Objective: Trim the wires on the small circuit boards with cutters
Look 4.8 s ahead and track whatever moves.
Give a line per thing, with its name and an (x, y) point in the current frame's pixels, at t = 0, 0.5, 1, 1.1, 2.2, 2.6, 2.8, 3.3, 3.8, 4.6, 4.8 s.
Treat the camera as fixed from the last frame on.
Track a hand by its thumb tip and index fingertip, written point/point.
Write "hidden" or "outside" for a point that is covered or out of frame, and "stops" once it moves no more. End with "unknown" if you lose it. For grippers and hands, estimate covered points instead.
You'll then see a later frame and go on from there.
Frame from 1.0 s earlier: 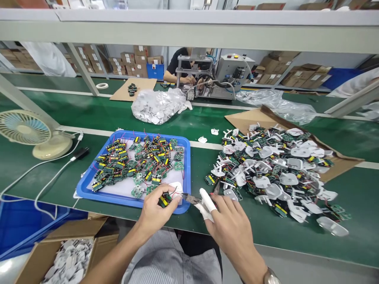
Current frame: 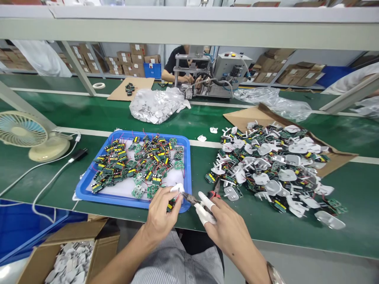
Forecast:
right hand: (211, 214)/(201, 202) (196, 210)/(191, 199) (194, 211)/(190, 198) (194, 212)/(190, 198) (202, 210)/(195, 194) (211, 208)/(203, 191) (215, 210)/(207, 207) (208, 206)/(207, 214) (208, 204)/(204, 206) (206, 205)/(202, 205) (206, 206)/(200, 204)

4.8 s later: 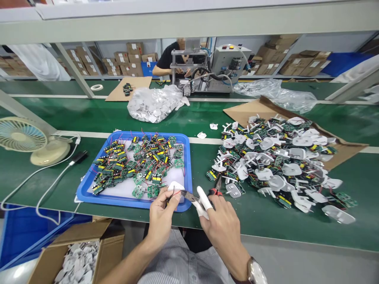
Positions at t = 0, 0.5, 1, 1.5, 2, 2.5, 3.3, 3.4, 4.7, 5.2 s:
white-handled wire cutters: (196, 200) (198, 202) (198, 201) (198, 199) (197, 199) (200, 201) (200, 203) (200, 203) (205, 196) (198, 194)
small circuit board with white plug: (174, 192) (172, 194) (176, 199) (177, 197) (177, 197) (177, 199) (179, 195) (179, 195) (176, 194) (175, 193)
left hand: (179, 192)/(182, 192) (178, 194)/(181, 195) (179, 198)/(182, 205) (181, 198)/(185, 199) (178, 198)/(182, 203) (178, 200)/(183, 204) (180, 199)/(186, 195) (180, 198)/(186, 194) (178, 195)/(184, 194) (178, 193)/(183, 195)
right hand: (207, 205)/(201, 203) (209, 208)/(203, 206) (213, 206)/(208, 208) (212, 205)/(210, 210) (210, 201)/(210, 208) (211, 202)/(206, 198) (204, 207)/(196, 196) (204, 208)/(195, 197) (206, 200)/(200, 184) (210, 197)/(204, 194)

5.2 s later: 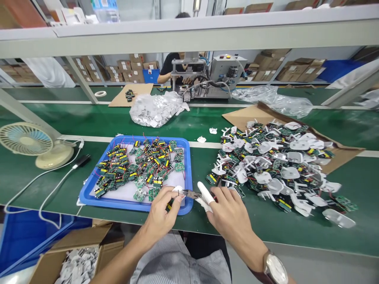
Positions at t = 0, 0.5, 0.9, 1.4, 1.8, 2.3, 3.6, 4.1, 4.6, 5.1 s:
white-handled wire cutters: (198, 196) (195, 197) (194, 197) (197, 198) (196, 201) (208, 196) (194, 188) (201, 188) (199, 200) (195, 199)
right hand: (210, 200)/(204, 197) (209, 199)/(208, 206) (208, 200)/(204, 203) (208, 200)/(208, 212) (203, 205)/(198, 206) (210, 201)/(205, 190) (183, 199)/(182, 190) (192, 190)/(192, 180) (211, 200)/(206, 196) (208, 203)/(203, 201)

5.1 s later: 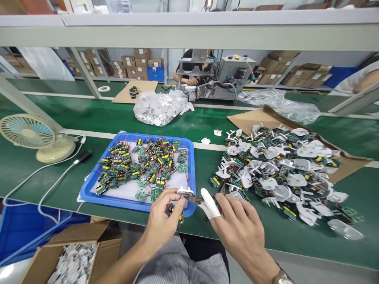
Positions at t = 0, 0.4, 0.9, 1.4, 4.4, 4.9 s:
white-handled wire cutters: (200, 203) (198, 200) (201, 197) (203, 199) hidden (237, 218)
small circuit board with white plug: (183, 199) (184, 201) (188, 210) (179, 197) hidden (165, 152)
left hand: (181, 200)/(182, 201) (182, 199)/(186, 203) (186, 203)/(189, 211) (179, 191)/(180, 191) unknown
right hand: (214, 207)/(208, 205) (212, 204)/(208, 203) (210, 197)/(207, 195) (217, 203)/(210, 196) (226, 217)/(239, 222) (244, 224)/(240, 218)

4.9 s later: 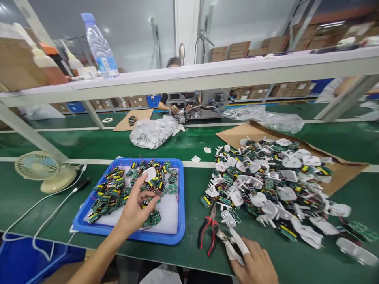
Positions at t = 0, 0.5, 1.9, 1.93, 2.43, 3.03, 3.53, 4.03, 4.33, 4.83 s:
white-handled wire cutters: (228, 242) (229, 242) (230, 243) (230, 243) (229, 240) (216, 220) (190, 204) (183, 201) (187, 201) (183, 214)
small circuit board with white plug: (149, 174) (162, 178) hidden hidden hidden hidden hidden hidden hidden hidden
small circuit board with white plug: hidden hidden hidden hidden (211, 200) (182, 212) (167, 215) (164, 211) (167, 215) (167, 210)
left hand: (157, 195)/(147, 173) (159, 178)/(160, 177) (201, 153)/(199, 149) (201, 152)/(200, 149) (211, 212)/(210, 190) (185, 231)/(185, 211) (168, 221)/(161, 214) (163, 212)/(159, 211) (164, 216)/(166, 205) (162, 210)/(169, 200)
right hand: (236, 249)/(231, 242) (237, 248)/(230, 238) (239, 247)/(233, 234) (239, 246)/(233, 233) (231, 249)/(231, 236) (199, 228)/(202, 222) (174, 210)/(180, 205) (170, 203)/(175, 208) (173, 205)/(176, 206) (172, 213)/(174, 207)

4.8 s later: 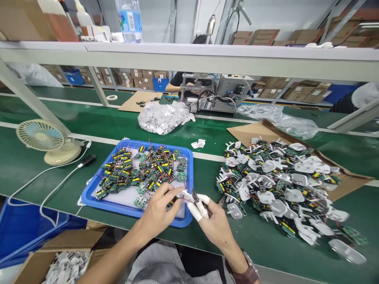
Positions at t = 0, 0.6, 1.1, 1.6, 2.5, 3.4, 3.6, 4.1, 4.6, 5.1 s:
white-handled wire cutters: (199, 204) (207, 202) (202, 201) (204, 212) (203, 213) stops
small circuit board with white plug: (182, 197) (186, 202) (177, 202) (182, 210) (181, 213) (180, 215) (180, 214) (179, 213) (180, 216) (181, 216)
left hand: (179, 198)/(185, 188) (186, 201)/(182, 203) (178, 194)/(180, 199) (185, 204)/(188, 203) (186, 224)/(190, 205) (186, 223)/(189, 207) (186, 223)/(189, 207) (186, 222)/(189, 206) (186, 224)/(190, 207) (186, 227)/(190, 207)
right hand: (189, 201)/(188, 196) (192, 204)/(190, 209) (194, 206)/(191, 200) (217, 213)/(211, 208) (214, 214)/(211, 213) (206, 213)/(209, 212) (206, 213)/(207, 211) (203, 218)/(198, 206) (212, 218)/(211, 215) (212, 216)/(214, 219)

